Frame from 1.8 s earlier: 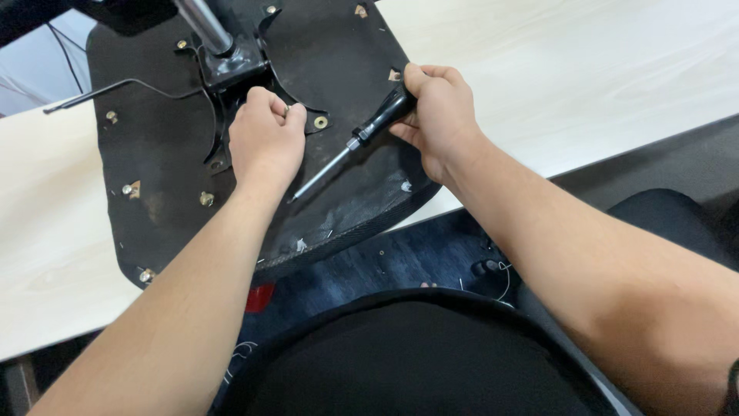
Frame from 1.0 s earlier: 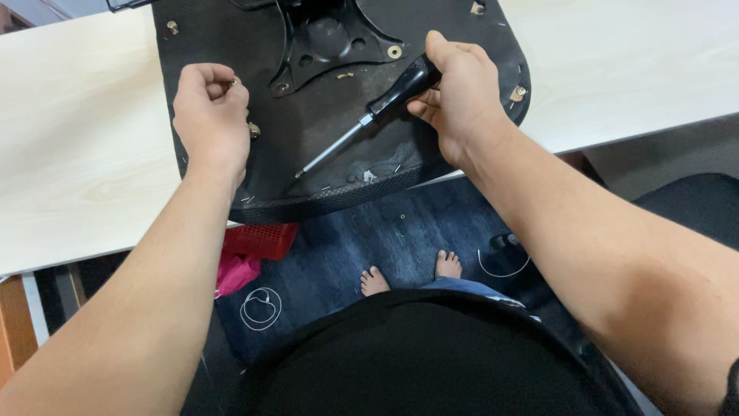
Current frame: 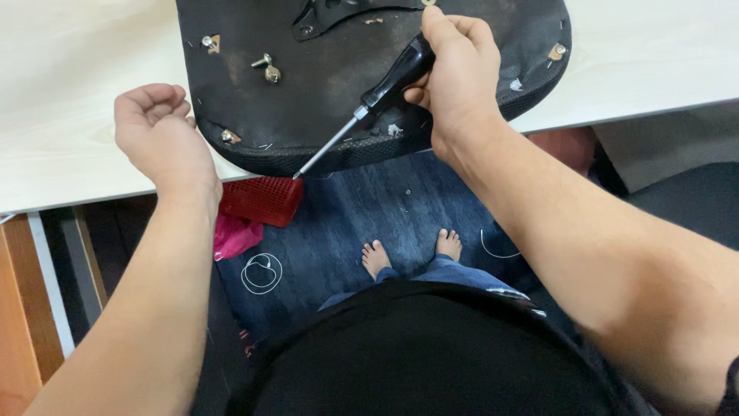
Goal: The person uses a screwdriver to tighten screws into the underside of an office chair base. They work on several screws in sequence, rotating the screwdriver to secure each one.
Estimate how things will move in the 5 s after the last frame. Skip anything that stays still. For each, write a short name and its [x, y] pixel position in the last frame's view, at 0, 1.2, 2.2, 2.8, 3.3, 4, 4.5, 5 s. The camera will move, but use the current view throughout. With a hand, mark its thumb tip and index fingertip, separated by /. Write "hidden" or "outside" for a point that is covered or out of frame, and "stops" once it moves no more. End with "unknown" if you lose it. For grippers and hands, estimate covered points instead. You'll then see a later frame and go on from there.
black-handled screwdriver: [369, 104] [179, 75] [70, 106] [69, 119] [89, 99] [89, 127] [13, 100] outside
silver screw: [227, 136] [195, 144] [192, 150] [174, 172] [191, 143] [192, 150] hidden hidden
left hand: [177, 120]/[168, 91] [200, 148]/[189, 133] [198, 157]/[185, 150] [201, 163]/[192, 159] [200, 154]/[187, 145] [204, 159]/[192, 156] [208, 167]/[193, 164] [205, 167]/[192, 166]
right hand: [433, 10]/[430, 25] outside/[186, 23] outside [7, 83]/outside [26, 44]/outside [11, 113]/outside outside outside

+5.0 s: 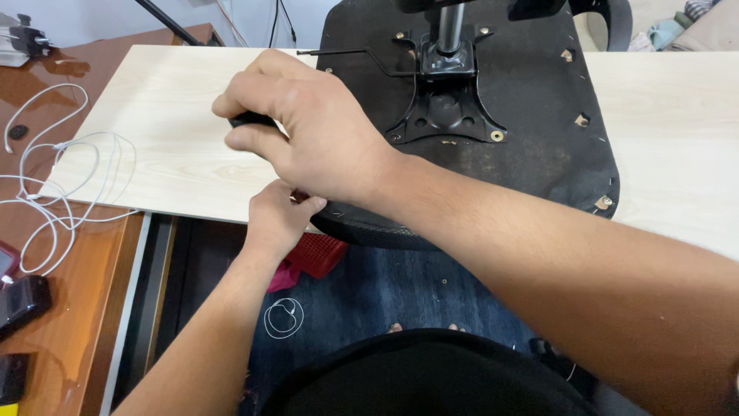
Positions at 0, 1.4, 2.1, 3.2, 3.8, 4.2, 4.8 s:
black-handled screwdriver: [256, 122] [254, 152] [271, 152] [267, 143] [273, 128] [279, 141] [277, 146]
left hand: [321, 200]/[310, 197] [319, 202]/[306, 199] [320, 194]/[305, 191] [296, 143]/[281, 136] [302, 145]/[285, 139] [318, 147]/[280, 143] [305, 156]/[276, 148]
right hand: [233, 139]/[224, 113] [226, 132]/[204, 107] [249, 121]/[231, 93] [257, 115]/[242, 96] [259, 95]/[242, 73] [251, 111]/[251, 85] [252, 114]/[239, 85]

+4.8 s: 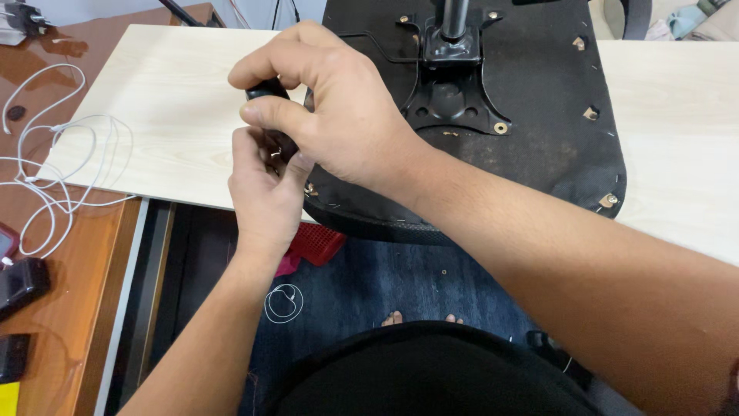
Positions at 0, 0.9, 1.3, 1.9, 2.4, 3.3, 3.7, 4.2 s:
black-handled screwdriver: [281, 139] [275, 139] [274, 138] [270, 120] [266, 121] [273, 122] [270, 122] [270, 116]
left hand: [309, 149]/[279, 142] [304, 146]/[274, 131] [310, 141]/[273, 131] [303, 144]/[274, 129] [305, 142]/[286, 128] [301, 142]/[280, 127] [304, 143]/[282, 130] [306, 139]/[279, 125]
right hand: [255, 106]/[242, 76] [250, 109]/[237, 82] [250, 102]/[237, 82] [248, 87]/[222, 55] [252, 95]/[222, 60] [258, 87]/[227, 53] [255, 92]/[226, 61] [253, 80]/[222, 44]

